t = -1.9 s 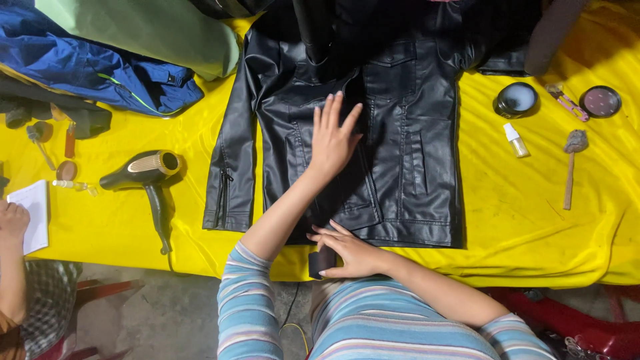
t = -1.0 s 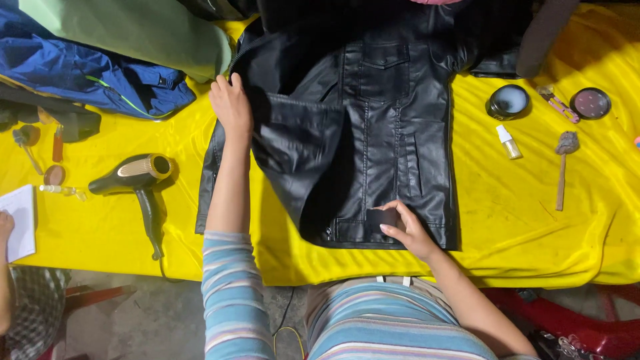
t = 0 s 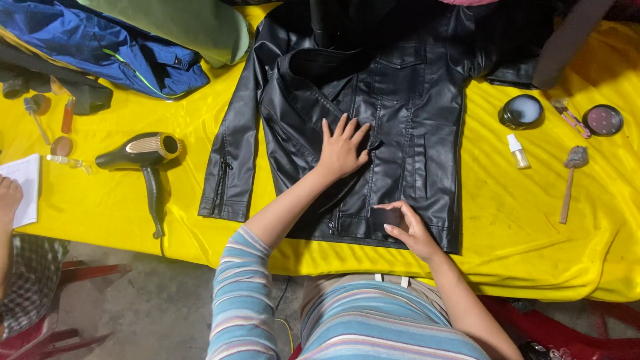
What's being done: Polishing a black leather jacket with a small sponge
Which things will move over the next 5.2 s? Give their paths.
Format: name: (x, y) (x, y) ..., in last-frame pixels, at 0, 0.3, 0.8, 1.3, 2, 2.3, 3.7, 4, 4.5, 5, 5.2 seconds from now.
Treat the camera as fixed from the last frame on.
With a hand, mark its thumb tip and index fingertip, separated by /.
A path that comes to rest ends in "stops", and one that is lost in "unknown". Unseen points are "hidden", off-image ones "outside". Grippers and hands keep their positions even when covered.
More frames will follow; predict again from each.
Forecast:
small black sponge: (385, 220) (383, 222) (382, 222) (391, 216) (408, 102) (386, 109) (348, 233) (390, 217) (375, 207) (425, 199) (438, 192)
left hand: (366, 154)/(368, 126) (334, 168)/(341, 141) (365, 120)/(345, 108) (376, 110)/(373, 105) (376, 118)/(375, 116) (375, 118)/(375, 114) (380, 102)/(365, 109) (382, 73)/(388, 68) (369, 104)/(367, 106) (372, 114)/(369, 124) (367, 125)/(366, 134)
right hand: (382, 227)/(385, 210) (381, 229)/(383, 213) (381, 230)/(383, 211) (392, 223)/(393, 205) (399, 114)/(410, 90) (384, 118)/(380, 104) (350, 245)/(346, 219) (381, 225)/(382, 207) (375, 217)/(376, 198) (423, 202)/(423, 185) (436, 199)/(440, 180)

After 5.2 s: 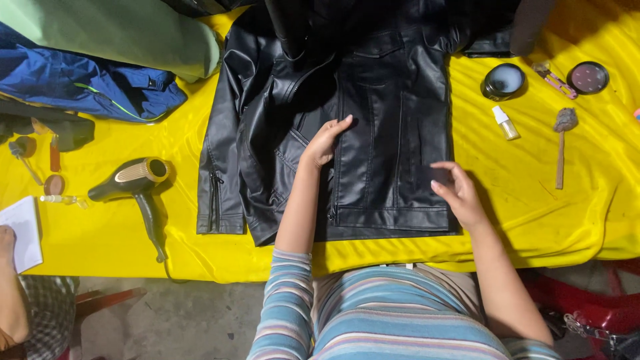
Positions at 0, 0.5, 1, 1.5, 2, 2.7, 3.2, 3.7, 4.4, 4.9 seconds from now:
small black sponge: (434, 178) (382, 162) (371, 93) (371, 151) (403, 191) (405, 165) (458, 160) (471, 160) (477, 160) (477, 160)
left hand: (353, 121)/(354, 129) (356, 126)/(357, 134) (358, 122)/(358, 131) (355, 113)/(357, 123) (362, 47)/(366, 53) (351, 101)/(344, 97) (338, 124)/(341, 123) (326, 123)/(328, 115) (336, 136)/(334, 131) (338, 137)/(335, 131)
right hand: (433, 185)/(434, 165) (380, 183)/(376, 151) (367, 105)/(371, 86) (374, 167)/(370, 149) (385, 205)/(391, 183) (386, 182)/(393, 161) (437, 164)/(447, 148) (449, 159)/(465, 143) (428, 108)/(434, 113) (421, 118)/(432, 122)

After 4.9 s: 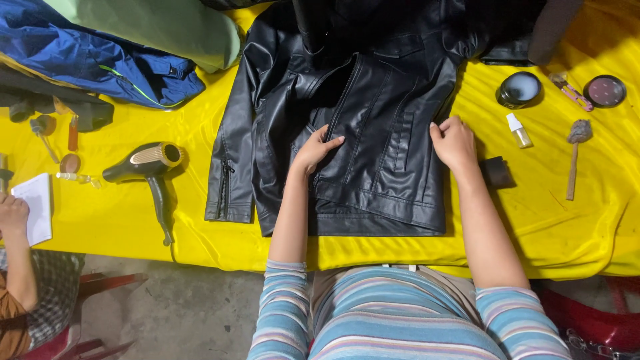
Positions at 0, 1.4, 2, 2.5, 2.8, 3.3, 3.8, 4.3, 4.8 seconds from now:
black leather jacket: (350, 120) (355, 118) (355, 118) (363, 116) (362, 117) (361, 113) (360, 114) (356, 117) (354, 112)
small black sponge: (497, 172) (497, 172) (497, 172) (497, 172) (497, 172) (497, 172) (497, 172) (507, 124) (450, 107)
left hand: (348, 138)/(346, 131) (363, 54)/(366, 62) (368, 73)/(362, 61) (367, 112)/(360, 110) (364, 115)/(357, 104) (367, 119)/(361, 115) (364, 132)/(361, 119) (357, 137)/(356, 115) (359, 137)/(359, 112)
right hand: (431, 125)/(442, 129) (458, 109)/(466, 116) (450, 70)/(460, 69) (506, 36)/(547, 27) (401, 348)/(360, 335) (383, 179)/(385, 144) (472, 166)/(496, 132) (517, 130)/(536, 121) (451, 115)/(466, 94)

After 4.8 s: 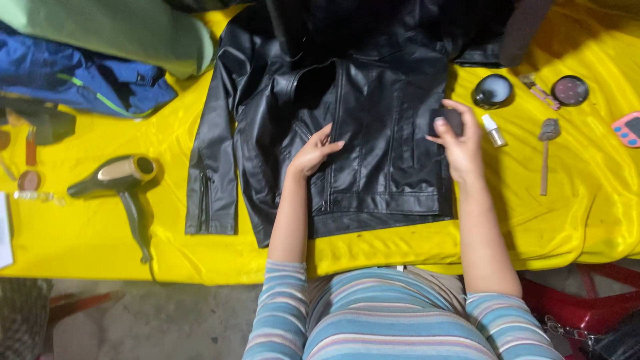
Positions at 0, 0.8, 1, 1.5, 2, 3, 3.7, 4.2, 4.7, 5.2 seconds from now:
small black sponge: (447, 122) (370, 119) (367, 113) (362, 209) (368, 170) stops
pink digital timer: (629, 129) (629, 129) (629, 129) (629, 129) (629, 129) outside outside hidden hidden hidden
left hand: (347, 145)/(345, 119) (346, 130)/(351, 122) (345, 130)/(350, 120) (344, 128)/(348, 116) (346, 124)/(343, 113) (339, 127)/(346, 119) (347, 127)/(338, 118) (319, 186)/(321, 161) (233, 236)/(227, 236) (331, 157)/(324, 148)
right hand: (438, 122)/(452, 101) (370, 133)/(373, 105) (374, 125)/(371, 101) (366, 220)/(353, 197) (403, 143)/(408, 122) (628, 139)/outside (632, 131)/outside unknown

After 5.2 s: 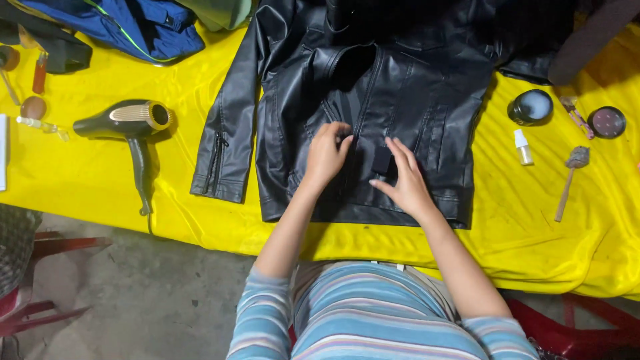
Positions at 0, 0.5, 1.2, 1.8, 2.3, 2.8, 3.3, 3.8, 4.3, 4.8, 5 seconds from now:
small black sponge: (383, 162) (400, 118) (391, 143) (401, 116) (397, 122) (397, 136) (396, 124) (394, 131) (391, 149) (389, 156) (405, 134)
left hand: (353, 141)/(347, 130) (368, 124)/(358, 119) (366, 120)/(358, 120) (362, 114)/(358, 115) (363, 117)/(359, 113) (362, 116)/(359, 112) (363, 118)/(359, 112) (363, 118)/(360, 113) (366, 118)/(361, 116) (368, 118)/(361, 106) (372, 108)/(364, 96)
right hand: (374, 184)/(385, 143) (380, 135)/(402, 87) (372, 170)/(376, 133) (388, 123)/(409, 90) (382, 132)/(401, 102) (378, 139)/(402, 122) (382, 135)/(394, 109) (383, 136)/(394, 115) (380, 157)/(390, 132) (378, 165)/(390, 141) (393, 144)/(404, 115)

